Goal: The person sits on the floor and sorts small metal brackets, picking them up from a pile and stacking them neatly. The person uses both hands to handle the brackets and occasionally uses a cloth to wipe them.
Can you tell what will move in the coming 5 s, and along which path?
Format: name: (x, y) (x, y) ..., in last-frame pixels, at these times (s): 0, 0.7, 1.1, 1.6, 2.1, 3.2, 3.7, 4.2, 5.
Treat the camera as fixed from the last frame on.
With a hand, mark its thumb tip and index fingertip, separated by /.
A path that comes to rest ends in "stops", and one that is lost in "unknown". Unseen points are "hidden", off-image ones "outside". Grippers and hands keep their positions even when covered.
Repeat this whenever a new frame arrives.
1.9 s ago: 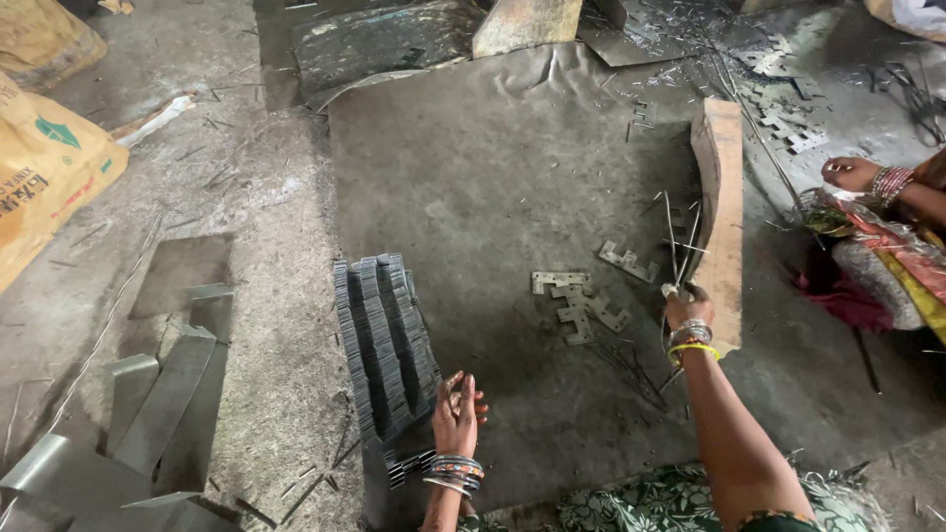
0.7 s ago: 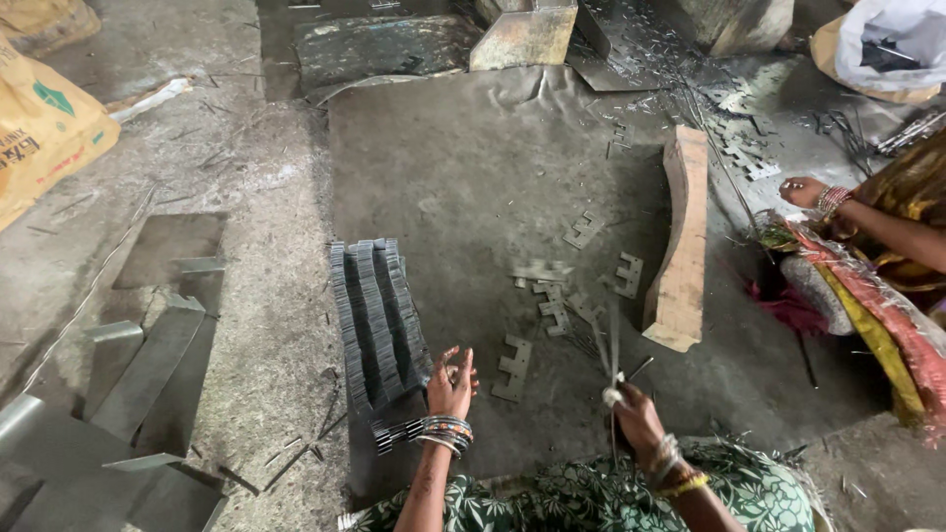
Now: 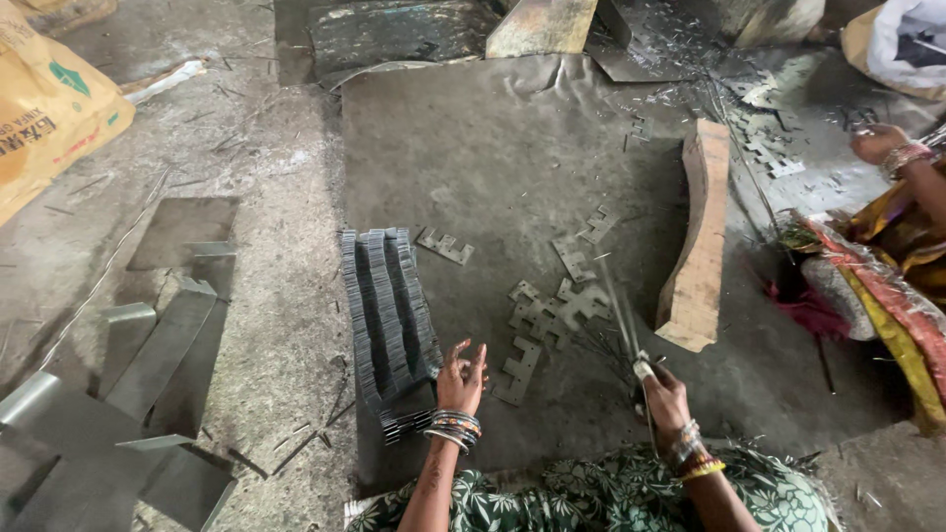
bent wire tongs: (628, 332) (627, 344) (544, 305) (566, 342) (634, 333) (714, 379) (665, 293) (656, 266) (675, 316)
E-shaped metal bracket: (443, 245) (443, 245) (443, 245) (452, 295) (488, 337) stops
left hand: (484, 351)/(473, 342) (483, 349)/(469, 339) (484, 359)/(466, 349) (471, 353)/(456, 343) (492, 365)/(471, 352) (504, 376)/(486, 361) (530, 396)/(505, 372) (533, 403)/(500, 367) (529, 402)/(493, 373)
right hand: (638, 360)/(633, 350) (622, 373)/(624, 349) (542, 344)/(548, 332) (574, 391)/(582, 365) (634, 374)/(643, 349) (726, 422)/(732, 389) (686, 344)/(694, 325) (649, 287)/(664, 272) (717, 385)/(717, 353)

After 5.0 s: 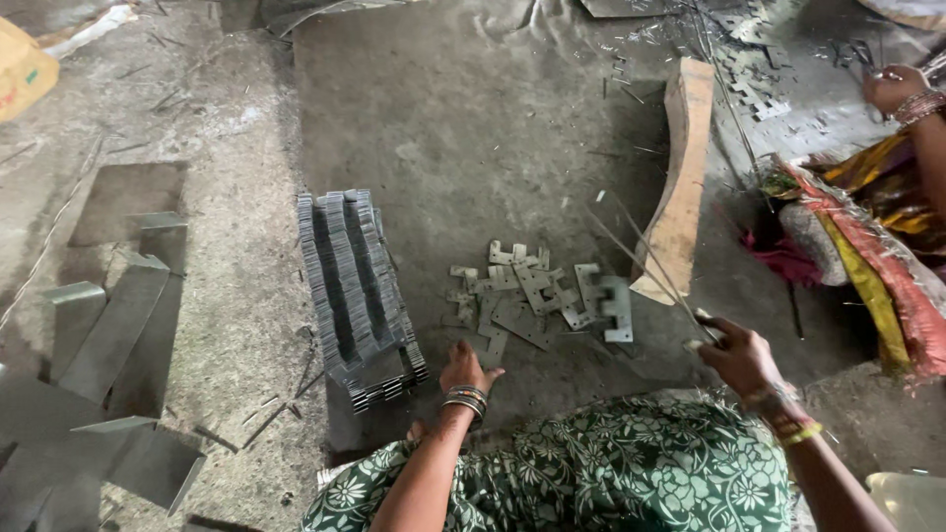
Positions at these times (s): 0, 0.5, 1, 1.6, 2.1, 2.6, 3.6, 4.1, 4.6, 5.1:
bent wire tongs: (658, 273) (627, 246) stops
handful of E-shaped metal brackets: hidden (495, 340) (485, 329) (468, 290) (466, 305) (464, 300) (453, 300) (455, 301) (440, 288) (449, 292)
left hand: (501, 371)/(463, 341) (492, 360)/(463, 323) (499, 323)/(484, 320) (478, 290)/(458, 285) (475, 296)/(451, 286) (425, 284)/(445, 276) (442, 279)/(457, 282) (418, 274)/(437, 274) (440, 282)/(443, 277) (451, 282)/(448, 284)
right hand: (697, 347)/(699, 313) (626, 300)/(626, 288) (584, 277)/(598, 264) (506, 260)/(511, 252) (497, 305)/(507, 283) (502, 297)/(490, 264) (479, 293)/(469, 263) (455, 258)/(447, 234) (471, 271)/(457, 253) (448, 290)/(441, 247)

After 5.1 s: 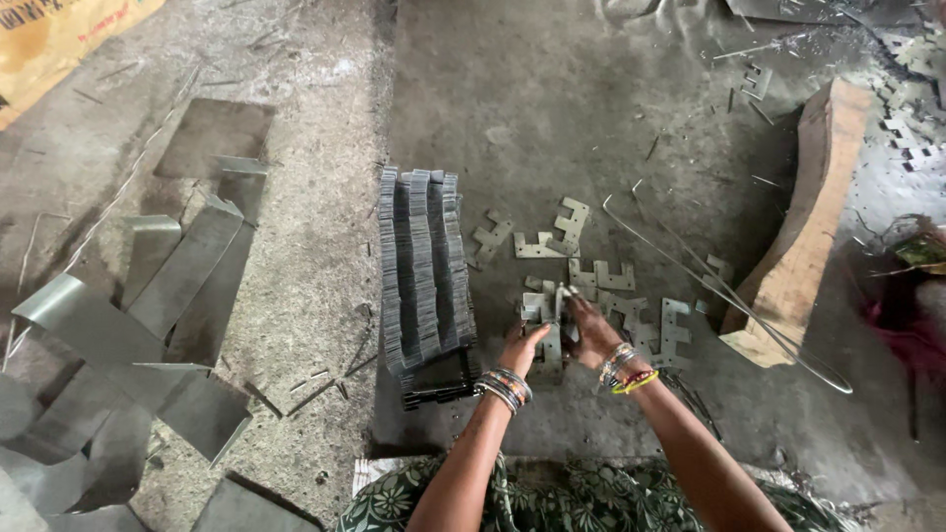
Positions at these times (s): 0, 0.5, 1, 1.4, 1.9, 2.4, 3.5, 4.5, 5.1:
handful of E-shaped metal brackets: (542, 325) (540, 328) (520, 324) (527, 318) (525, 324) (522, 318) (526, 340) (550, 346) (546, 340)
left hand: (549, 317)/(540, 313) (506, 299)/(543, 310) (518, 298)/(525, 301) (528, 304)/(521, 304) (530, 310)/(529, 310) (531, 310)/(530, 308) (492, 306)/(540, 316) (534, 311)/(569, 332) (532, 296)/(562, 312)
right hand: (550, 330)/(551, 279) (587, 317)/(575, 266) (566, 284)/(568, 271) (578, 294)/(575, 240) (584, 309)/(572, 281) (589, 326)/(570, 292) (574, 315)/(583, 288) (606, 362)/(609, 342) (625, 359)/(624, 326)

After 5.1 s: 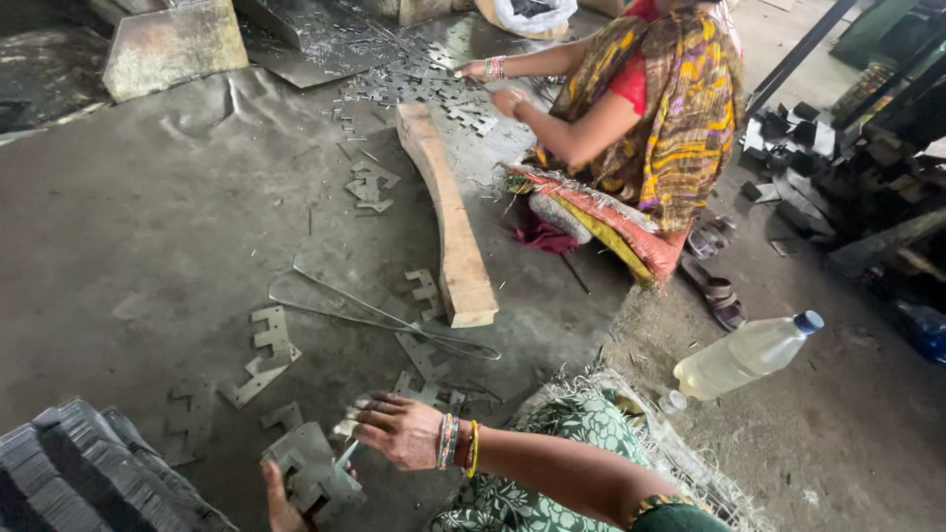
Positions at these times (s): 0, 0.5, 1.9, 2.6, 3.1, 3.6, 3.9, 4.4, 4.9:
handful of E-shaped metal brackets: (313, 468) (328, 480) (326, 474) (349, 462) (389, 487) (386, 510) (394, 523) outside outside
left hand: (260, 445)/(312, 426) (316, 457)/(330, 448) (278, 462)/(325, 441) (363, 451)/(346, 442) (399, 505)/(373, 479) (327, 483)/(324, 457) outside outside outside
right hand: (370, 436)/(346, 410) (406, 410)/(412, 386) (402, 382)/(402, 364) (402, 452)/(384, 405) (390, 503)/(369, 455) (403, 525)/(378, 463) (411, 527)/(388, 490) (401, 531)/(387, 510) outside

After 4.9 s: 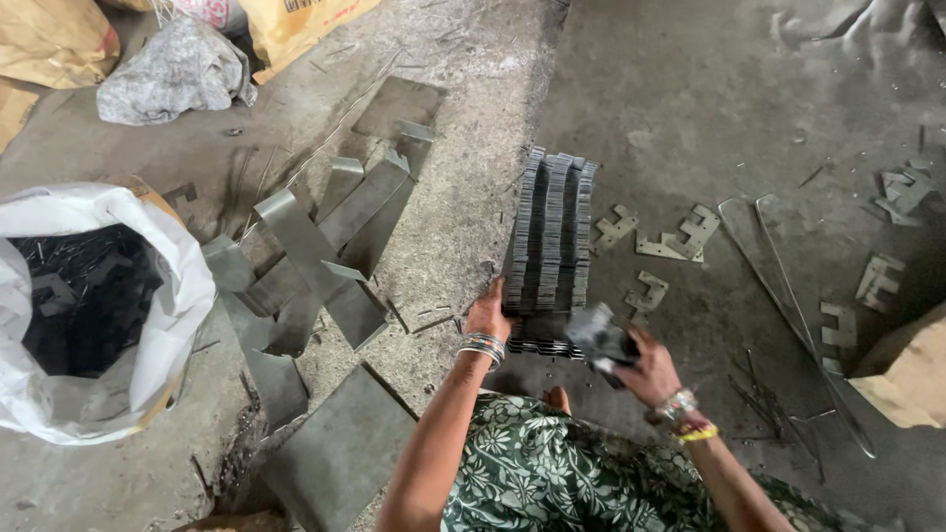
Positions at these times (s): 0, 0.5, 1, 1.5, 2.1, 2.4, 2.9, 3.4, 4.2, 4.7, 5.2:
handful of E-shaped metal brackets: (602, 338) (538, 323) (532, 310) (533, 304) (541, 306) (529, 327) (531, 327) (537, 339) (530, 335) (525, 329) hidden
left hand: (522, 314)/(504, 266) (498, 275)/(499, 276) (506, 297)/(499, 284) (518, 333)/(494, 295) (502, 309)/(496, 291) (488, 292)/(490, 294) (525, 307)/(486, 292) (510, 311)/(481, 293) (519, 305)/(494, 282) (508, 302)/(486, 280) (499, 287)/(476, 273)
right hand: (604, 362)/(614, 328) (546, 349)/(548, 302) (544, 321)/(543, 282) (536, 301)/(542, 269) (567, 309)/(562, 284) (546, 340)/(548, 313) (520, 365)/(529, 311) (560, 335)/(579, 308) (519, 379)/(530, 314) (521, 372)/(530, 309) (693, 361)/(713, 328)

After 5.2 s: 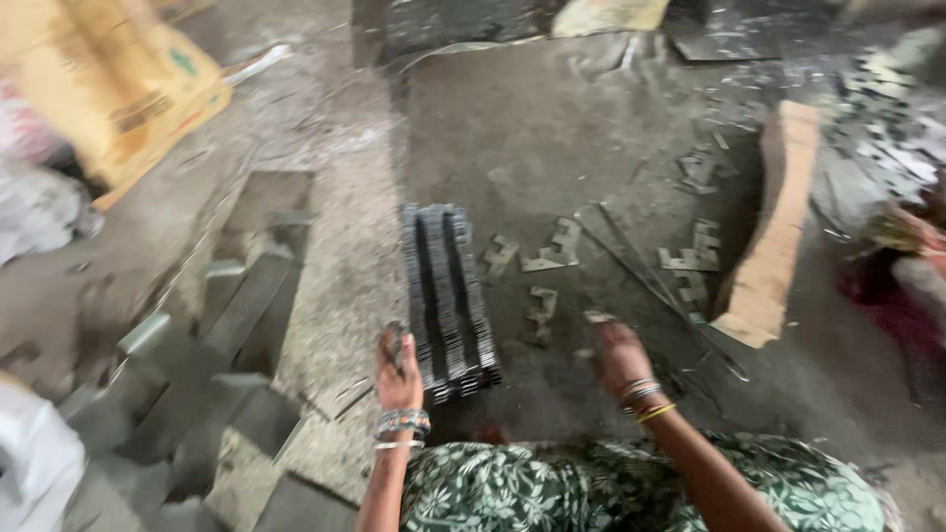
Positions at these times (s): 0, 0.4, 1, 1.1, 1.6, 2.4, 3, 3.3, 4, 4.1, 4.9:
bent wire tongs: (658, 288) (658, 288) (672, 232) (687, 219) (715, 187) (726, 331) (721, 404) (692, 383) (665, 283) (639, 268) (575, 309)
left hand: (410, 333)/(386, 328) (519, 314)/(508, 306) (540, 309)/(534, 307) (540, 307)/(533, 303) (548, 306)/(543, 300) (552, 339)/(540, 330) (560, 353)/(547, 339) (559, 363)/(547, 349) (563, 369)/(551, 349) (562, 368)/(550, 347) (548, 383)/(552, 358)
right hand: (594, 344)/(599, 312) (712, 335)/(719, 317) (665, 255)/(688, 250) (676, 232)/(693, 230) (693, 186)/(708, 189) (707, 368)/(727, 347) (721, 467)/(737, 441) (709, 445)/(721, 423) (646, 317)/(667, 302) (624, 309)/(645, 295) (607, 362)/(611, 331)

